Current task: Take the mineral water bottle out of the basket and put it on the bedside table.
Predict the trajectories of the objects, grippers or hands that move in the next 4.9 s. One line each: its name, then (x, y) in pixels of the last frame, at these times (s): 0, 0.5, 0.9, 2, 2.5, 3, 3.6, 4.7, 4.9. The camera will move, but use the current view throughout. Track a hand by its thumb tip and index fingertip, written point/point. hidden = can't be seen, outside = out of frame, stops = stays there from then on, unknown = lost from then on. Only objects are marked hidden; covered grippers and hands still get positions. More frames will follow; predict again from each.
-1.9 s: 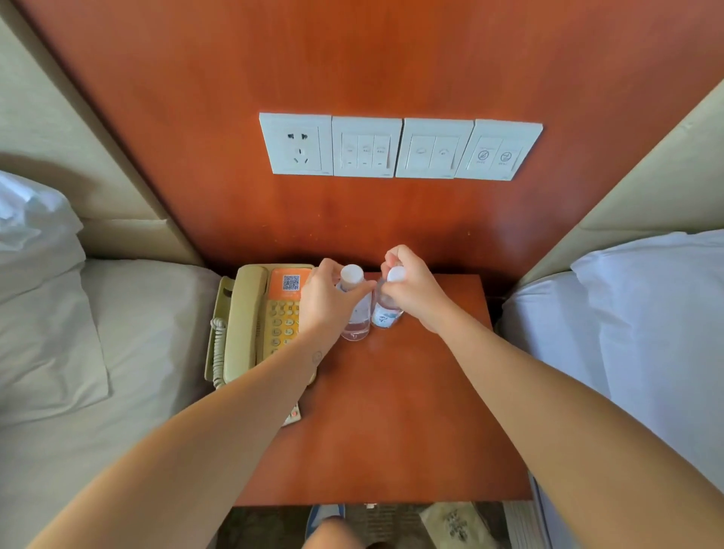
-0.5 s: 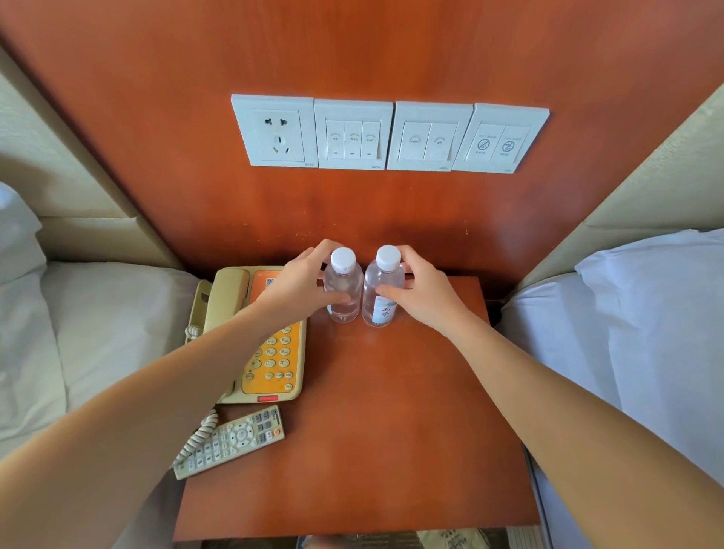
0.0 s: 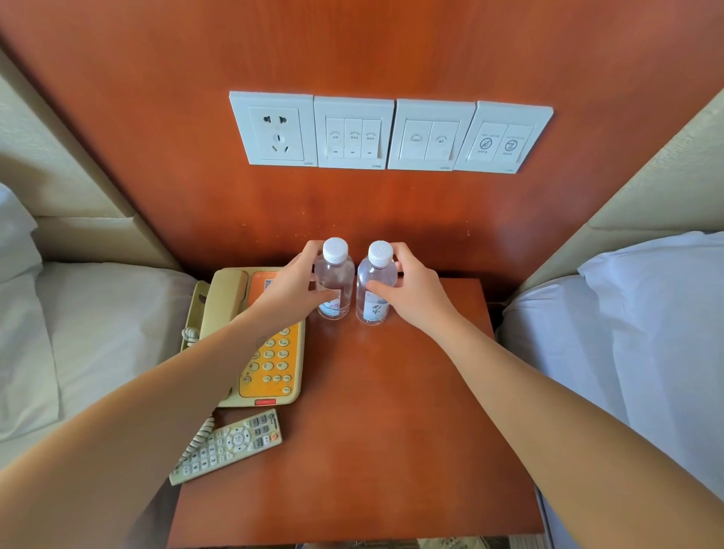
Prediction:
clear water bottle with white cap: (334, 283) (333, 269) (333, 263) (334, 249) (333, 249) (332, 248) (336, 257) (336, 257) hidden
clear water bottle with white cap: (376, 285) (369, 273) (369, 262) (367, 249) (367, 249) (368, 248) (372, 260) stops
left hand: (339, 292)/(333, 250) (342, 277)/(325, 237) (343, 271)/(324, 233) (338, 255)/(319, 219) (340, 257)/(320, 219) (344, 258)/(312, 215) (338, 250)/(303, 202) unknown
right hand: (368, 281)/(379, 252) (361, 268)/(375, 240) (360, 254)/(375, 229) (357, 241)/(378, 217) (358, 241)/(381, 221) (352, 241)/(383, 218) (367, 231)/(399, 207) unknown

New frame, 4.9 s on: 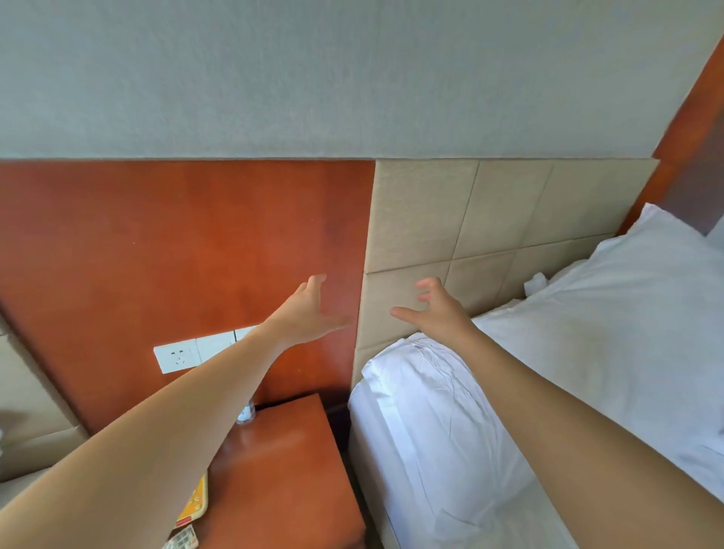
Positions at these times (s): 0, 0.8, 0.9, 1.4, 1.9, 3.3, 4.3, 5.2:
left hand: (356, 318)/(324, 272) (658, 335)/(616, 271) (715, 369)/(667, 289) outside unknown
right hand: (388, 310)/(415, 285) outside outside unknown

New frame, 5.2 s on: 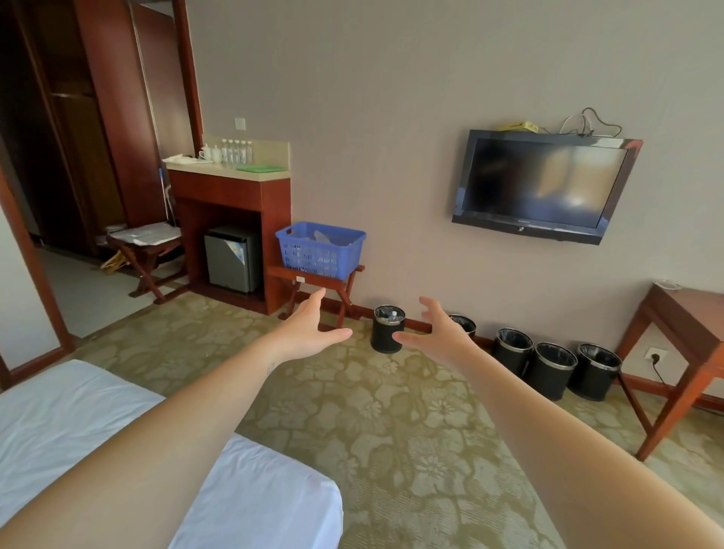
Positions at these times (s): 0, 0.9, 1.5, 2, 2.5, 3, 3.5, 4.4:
left hand: (352, 330)/(324, 285) (332, 257)/(315, 235) (352, 234)/(334, 218) (361, 233)/(343, 219) (335, 217)/(321, 204) (312, 209)/(300, 198) (311, 205)/(300, 196) (319, 201)/(309, 194)
right hand: (391, 332)/(418, 295) (357, 260)/(378, 241) (375, 236)/(383, 219) (381, 235)/(388, 222) (350, 220)/(358, 209) (329, 211)/(339, 203) (327, 205)/(335, 196) (332, 202)/(337, 195)

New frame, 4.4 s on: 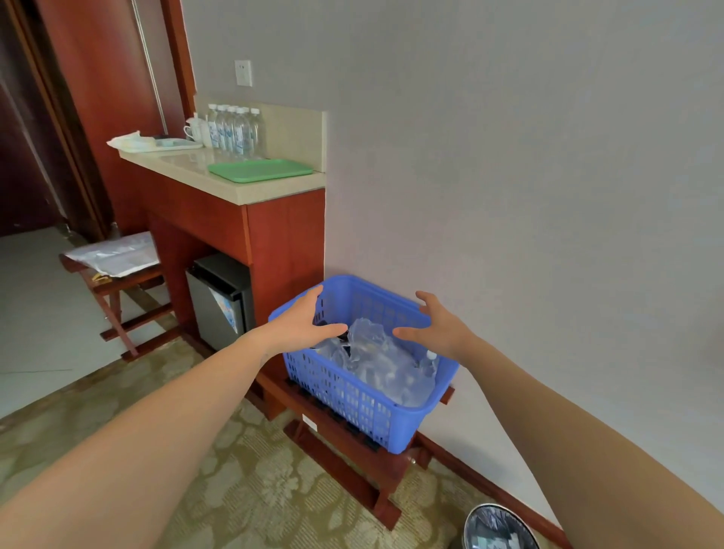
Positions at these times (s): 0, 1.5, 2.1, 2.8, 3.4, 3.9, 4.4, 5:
clear water bottle with white cap: hidden hidden hidden (406, 344) (406, 361) (401, 361) (409, 321) (430, 272)
clear water bottle with white cap: (428, 367) (428, 367) (428, 367) (428, 367) (422, 366) (422, 366) (425, 340) (445, 289)
left hand: (346, 324)/(322, 282) (337, 263)/(331, 245) (352, 311)/(351, 296) (399, 340)/(407, 338) (396, 362)/(409, 352) (392, 365)/(403, 352) (403, 327)/(412, 315) (427, 276)/(436, 264)
right hand: (394, 329)/(417, 291) (362, 269)/(384, 256) (384, 317)/(403, 310) (422, 355)/(436, 350) (424, 369)/(426, 363) (424, 371)/(424, 364) (429, 338)/(432, 333) (455, 275)/(467, 274)

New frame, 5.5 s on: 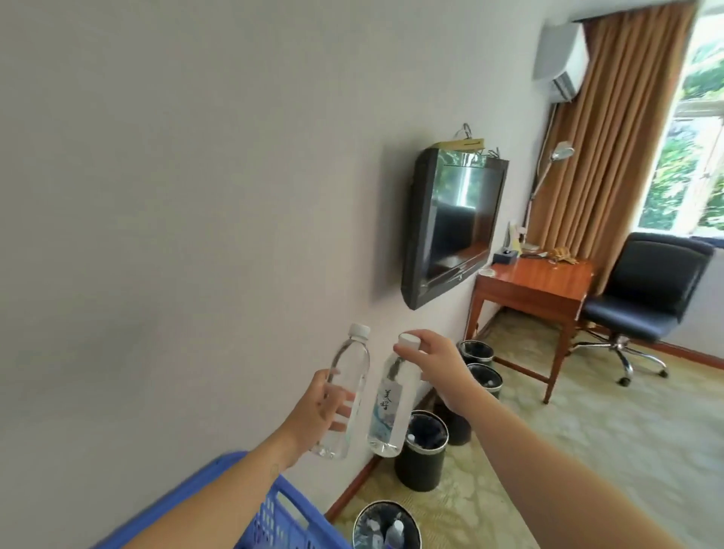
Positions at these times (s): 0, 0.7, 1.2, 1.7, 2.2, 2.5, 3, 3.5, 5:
clear water bottle with white cap: (343, 394) (603, 400) outside outside outside outside outside outside outside
clear water bottle with white cap: (394, 397) (678, 438) outside outside outside outside outside outside outside
left hand: (345, 385)/(343, 374) (641, 399)/(609, 389) outside outside outside outside outside outside outside
right hand: (393, 345)/(397, 337) (680, 374)/(681, 372) outside outside outside outside outside outside outside

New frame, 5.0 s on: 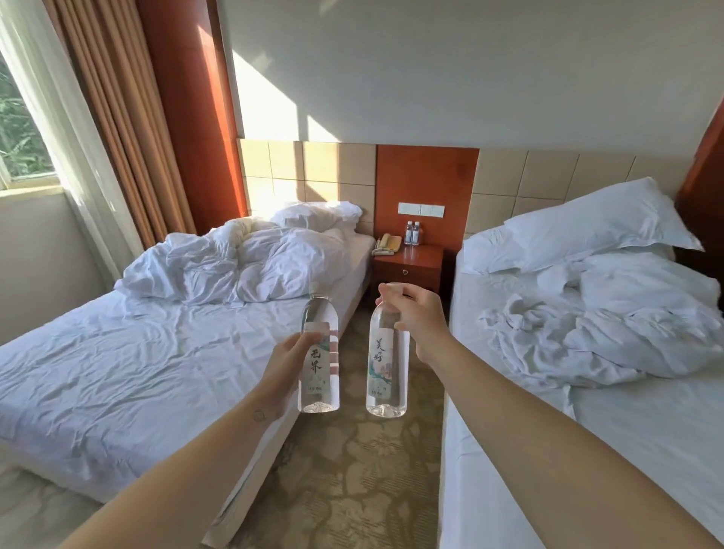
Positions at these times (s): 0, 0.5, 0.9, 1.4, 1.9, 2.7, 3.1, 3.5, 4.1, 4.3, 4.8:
clear water bottle with white cap: (319, 350) (346, 301) (363, 269) (374, 252) (373, 230) (388, 212) (401, 205) (406, 203) (407, 193) (407, 195) (414, 194)
clear water bottle with white cap: (388, 354) (394, 304) (404, 272) (402, 254) (396, 234) (406, 215) (418, 208) (422, 205) (421, 195) stops
left hand: (320, 338)/(329, 342) (347, 293)/(355, 296) (364, 259)/(370, 262) (375, 243)/(381, 247) (376, 221)/(380, 230) (390, 204)/(394, 212) (404, 198)/(407, 205) (409, 195)/(411, 203) (410, 185)/(412, 193) (409, 186)/(412, 195) (418, 186)/(419, 194)
right hand: (381, 285)/(380, 293) (390, 249)/(390, 252) (400, 226)/(400, 229) (402, 217)/(401, 221) (401, 203)/(398, 205) (408, 191)/(407, 192) (420, 186)/(418, 188) (423, 185)/(421, 186) (422, 178)/(421, 179) stops

